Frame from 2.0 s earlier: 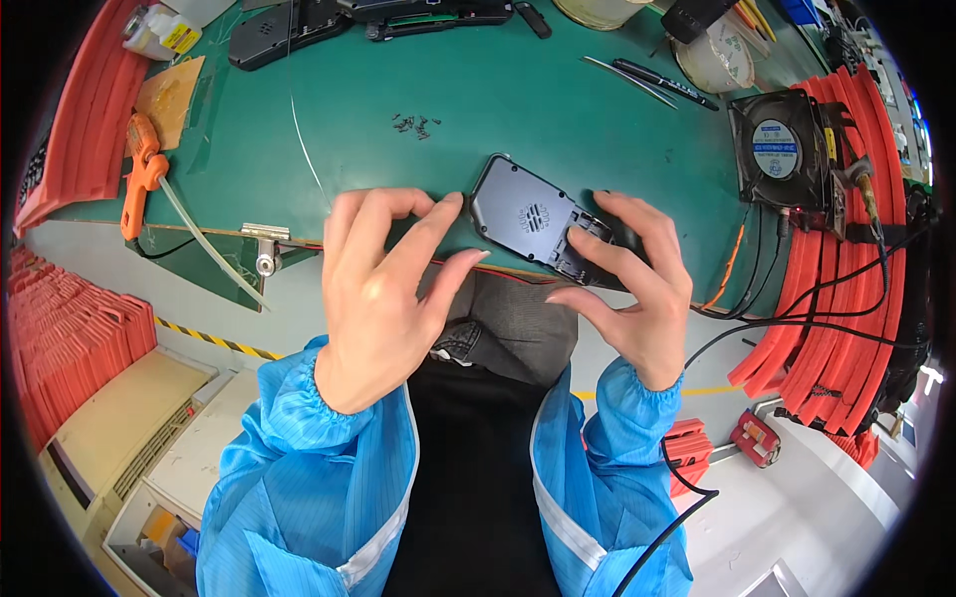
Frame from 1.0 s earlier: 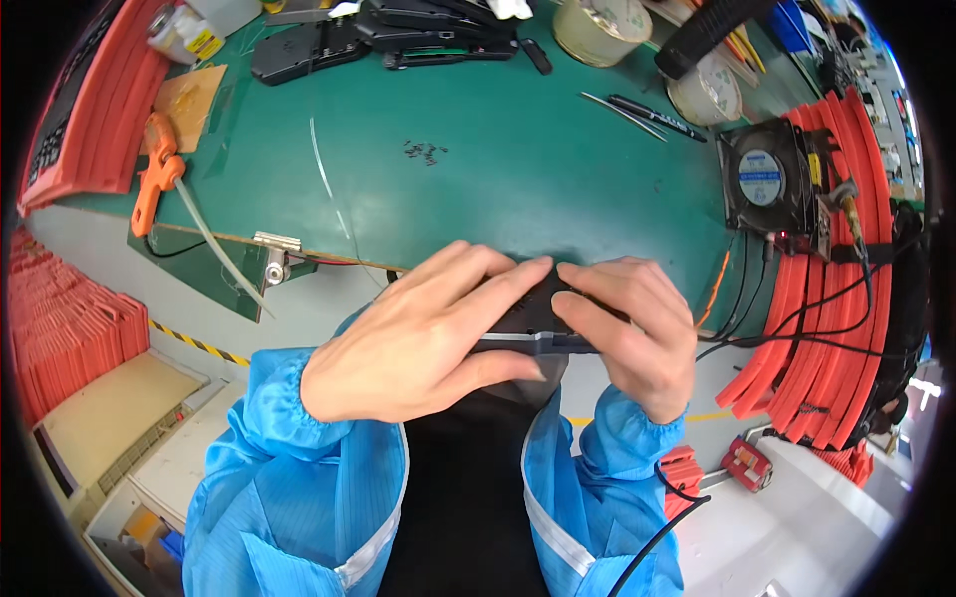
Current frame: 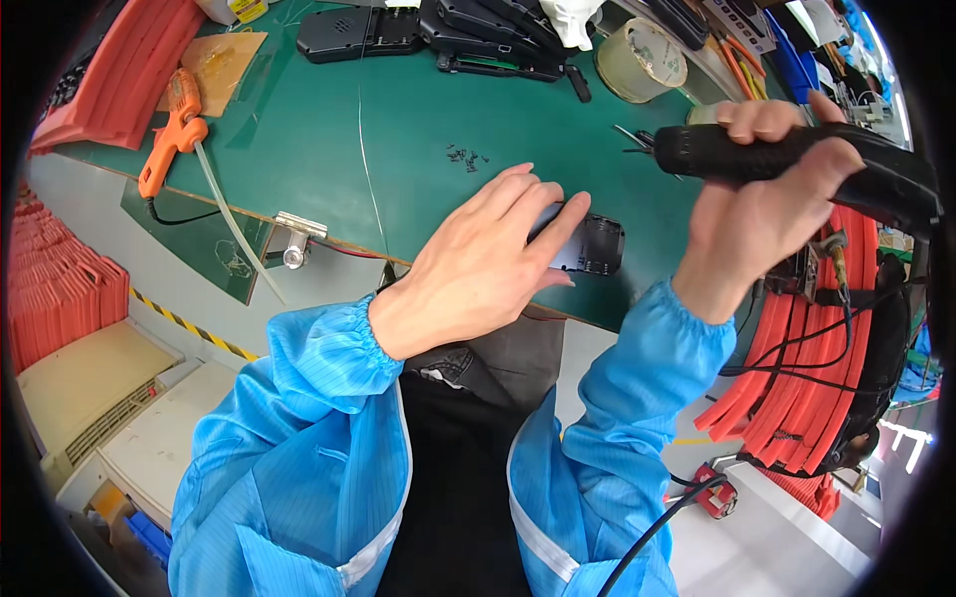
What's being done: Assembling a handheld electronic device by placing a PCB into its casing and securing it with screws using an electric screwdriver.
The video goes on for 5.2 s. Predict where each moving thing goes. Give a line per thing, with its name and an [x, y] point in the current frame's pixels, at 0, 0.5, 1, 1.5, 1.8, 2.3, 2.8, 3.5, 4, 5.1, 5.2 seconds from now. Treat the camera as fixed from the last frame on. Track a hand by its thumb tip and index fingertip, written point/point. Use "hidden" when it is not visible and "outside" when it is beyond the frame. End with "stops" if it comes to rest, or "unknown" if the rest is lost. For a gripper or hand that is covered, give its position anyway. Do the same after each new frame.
black handheld device casing: [565, 239] [559, 244] [569, 244] [516, 233] [504, 237] [569, 211] [577, 216] [558, 247] [555, 235] stops
black electric screwdriver: [792, 161] [705, 99] [735, 162] [748, 248] [805, 211] [746, 127] [747, 90] [803, 268] [741, 259] [690, 194] [689, 190]
left hand: [548, 276]/[585, 202] [552, 272]/[576, 210] [553, 275]/[569, 230] [495, 197]/[497, 178] [482, 188]/[484, 178] [471, 184]/[473, 176] [473, 191]/[472, 183] [521, 231]/[526, 217] [524, 246]/[532, 229] [538, 286]/[545, 228] [539, 286]/[546, 229]
right hand: [867, 172]/[809, 93] [838, 136]/outside [867, 255]/[771, 50] [878, 313]/[849, 166] [872, 296]/[857, 192] [814, 165]/[816, 131] [783, 177]/[788, 126] [865, 294]/[844, 153] [854, 315]/[852, 194] [789, 189]/[764, 78] [775, 179]/[752, 78]

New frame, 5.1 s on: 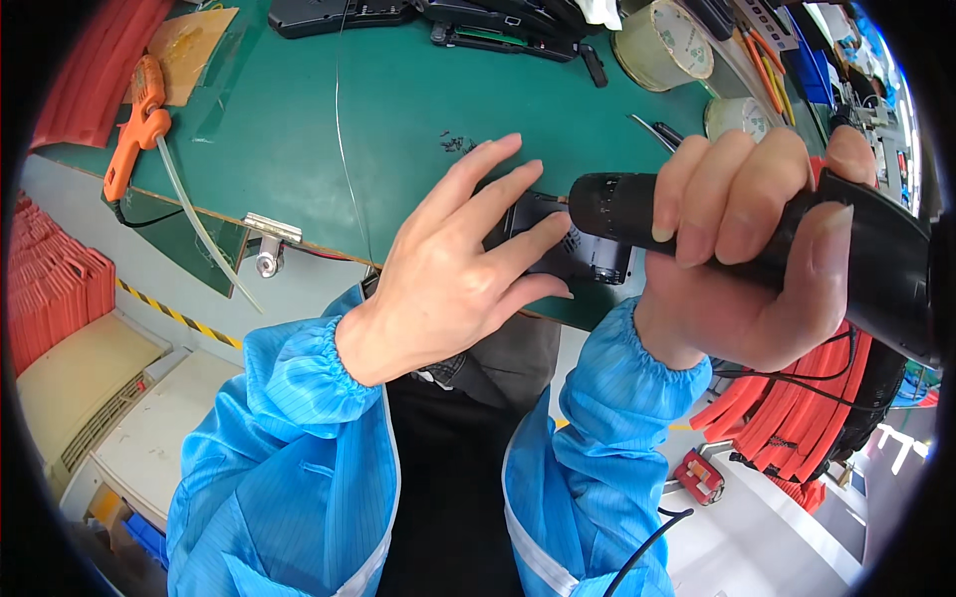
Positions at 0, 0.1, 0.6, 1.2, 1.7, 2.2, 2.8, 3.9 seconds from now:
black handheld device casing: [560, 239] [560, 237] [562, 240] [563, 238] [547, 218] [560, 233] [565, 234] [579, 228]
black electric screwdriver: [754, 236] [753, 230] [759, 213] [782, 220] [669, 41] [781, 282] [753, 303] [713, 344]
left hand: [540, 292]/[551, 229] [541, 292]/[551, 230] [540, 286]/[552, 229] [539, 290]/[561, 226] [536, 264]/[571, 206] [534, 244]/[531, 209] [516, 240]/[526, 223] [524, 265]/[576, 197]
right hand: [860, 249]/[849, 109] [849, 235]/[836, 105] [759, 148]/[763, 69] [845, 181]/[832, 83] outside [914, 388]/[922, 265] [877, 424]/[897, 290] [768, 400]/[810, 252]

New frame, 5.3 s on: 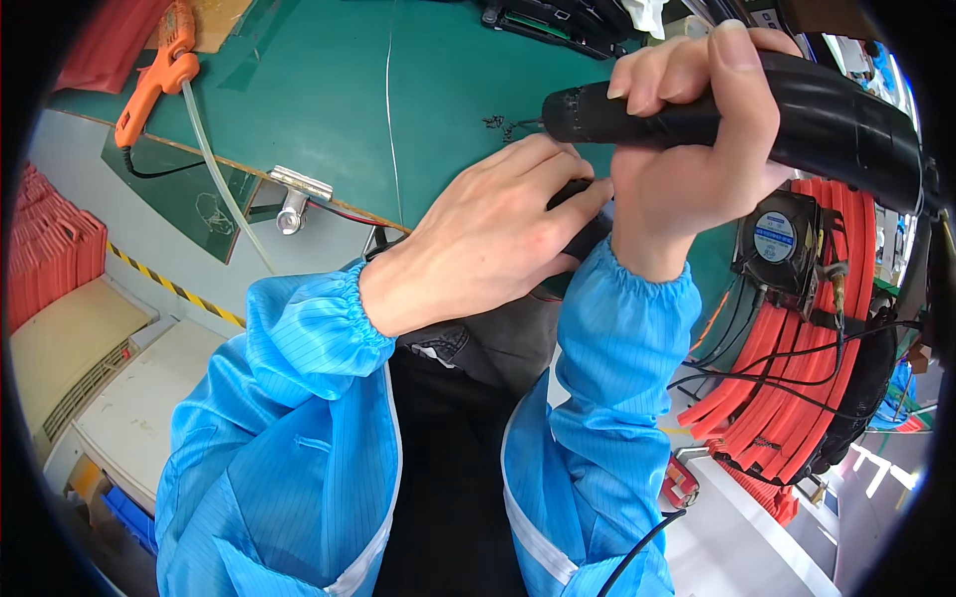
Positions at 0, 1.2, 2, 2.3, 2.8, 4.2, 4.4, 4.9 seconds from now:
black electric screwdriver: [732, 112] [776, 270] [796, 267] [790, 249] [793, 234] [784, 289] [778, 291] [775, 297]
left hand: [562, 262]/[601, 193] [550, 195]/[555, 182] [563, 253]/[592, 177] [563, 254]/[591, 179] [564, 255]/[592, 180] [554, 204]/[566, 182] [551, 202]/[566, 183] [556, 207]/[567, 195]
right hand: [757, 61]/[747, 45] [872, 341]/[887, 254] [848, 266]/[860, 198] [828, 230]/[833, 158] [796, 204]/[805, 143] [860, 351]/[875, 283] [854, 353]/[873, 277] unknown

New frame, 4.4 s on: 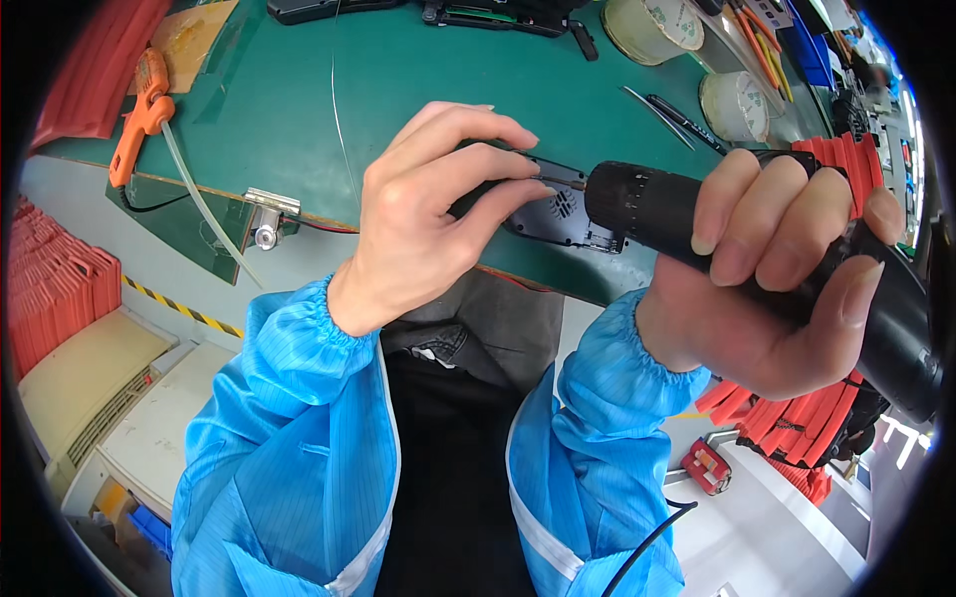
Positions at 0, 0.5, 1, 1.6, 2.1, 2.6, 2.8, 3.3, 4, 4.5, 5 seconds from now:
black electric screwdriver: [762, 251] [757, 257] [752, 265] [756, 273] [756, 304] [758, 307] [761, 306] [774, 161] [762, 176] [772, 248] [767, 249]
left hand: [516, 188]/[525, 166] [521, 193]/[527, 178] [520, 196]/[530, 180] [538, 218]/[556, 159] [541, 244]/[571, 167] [533, 245]/[578, 169] [533, 246]/[580, 167] [541, 248]/[579, 177] [553, 235]/[559, 182] [525, 194]/[530, 177] [523, 195]/[532, 180]

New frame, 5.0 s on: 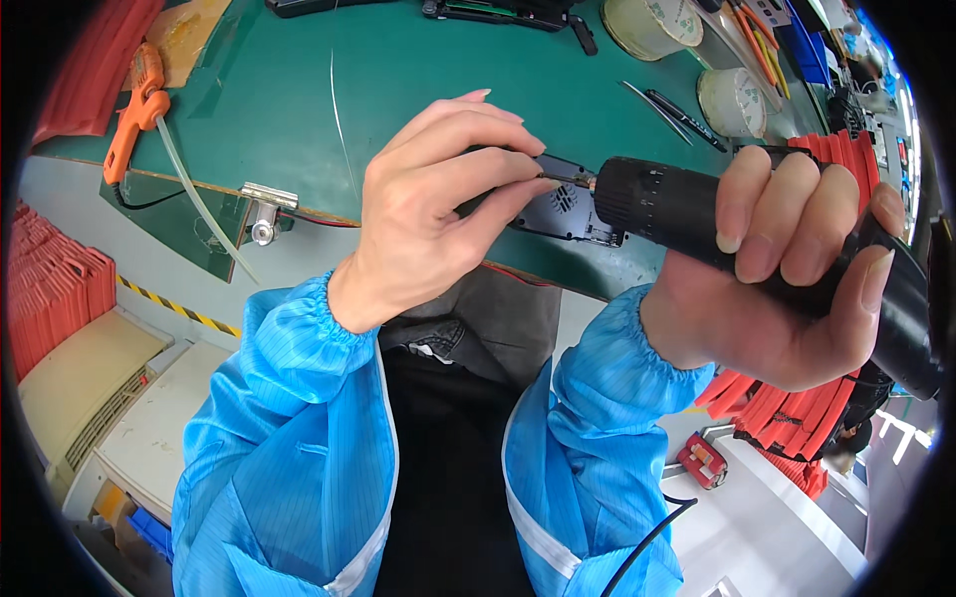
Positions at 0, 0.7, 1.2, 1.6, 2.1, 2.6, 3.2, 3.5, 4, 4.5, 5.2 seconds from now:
black electric screwdriver: [769, 242] [808, 243] [799, 233] [804, 234] [756, 136] [746, 117] [783, 233] [781, 235] [798, 262] [794, 292] [798, 282]
left hand: [523, 188]/[532, 173] [526, 235]/[565, 158] [524, 235]/[562, 155] [526, 237]/[559, 157] [529, 232]/[569, 157] [550, 234]/[576, 175] [505, 173]/[515, 154] [511, 173]/[512, 157] [530, 210]/[542, 136] [520, 235]/[558, 155] [518, 232]/[558, 149]
right hand: [883, 298]/[885, 205] [830, 219]/[844, 171] [814, 208]/[826, 160] [806, 213]/[823, 151] [843, 136]/[818, 71] [795, 75]/[769, 9] [889, 296]/[898, 196] [881, 309]/[899, 209] [871, 312]/[897, 210] [827, 281]/[840, 218] [802, 275]/[830, 200]

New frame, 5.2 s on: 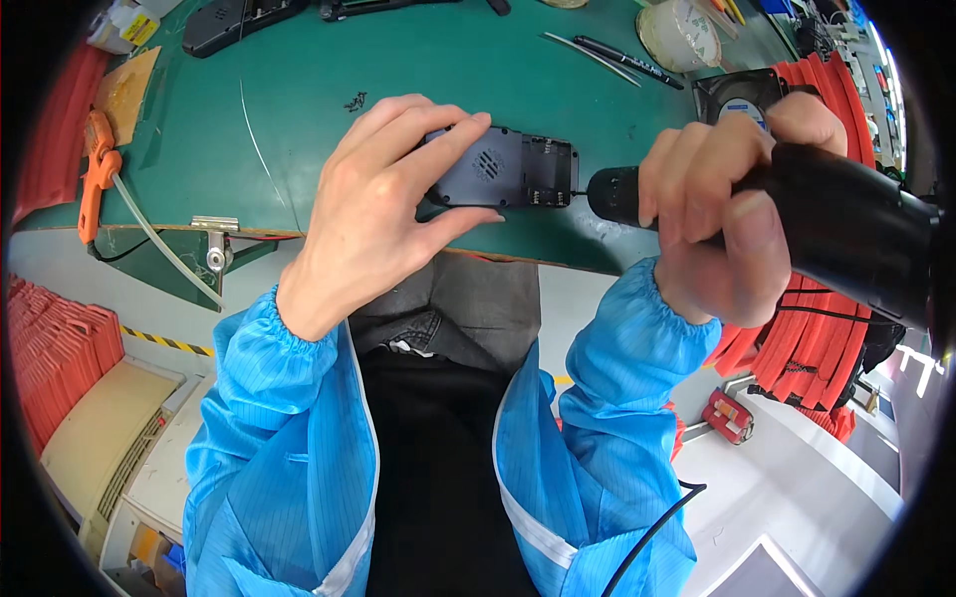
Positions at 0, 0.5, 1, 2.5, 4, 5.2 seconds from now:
black electric screwdriver: [769, 212] [756, 29] [723, 7] [661, 206] [598, 222] [691, 240]
left hand: [462, 214]/[480, 121] [488, 220]/[497, 133] [492, 233]/[482, 133] [470, 205]/[501, 122] [474, 203]/[505, 126] [492, 208]/[500, 130]
right hand: [773, 202]/[789, 101] outside outside [851, 421]/outside [506, 145]/[594, 95] [830, 479]/[722, 60]

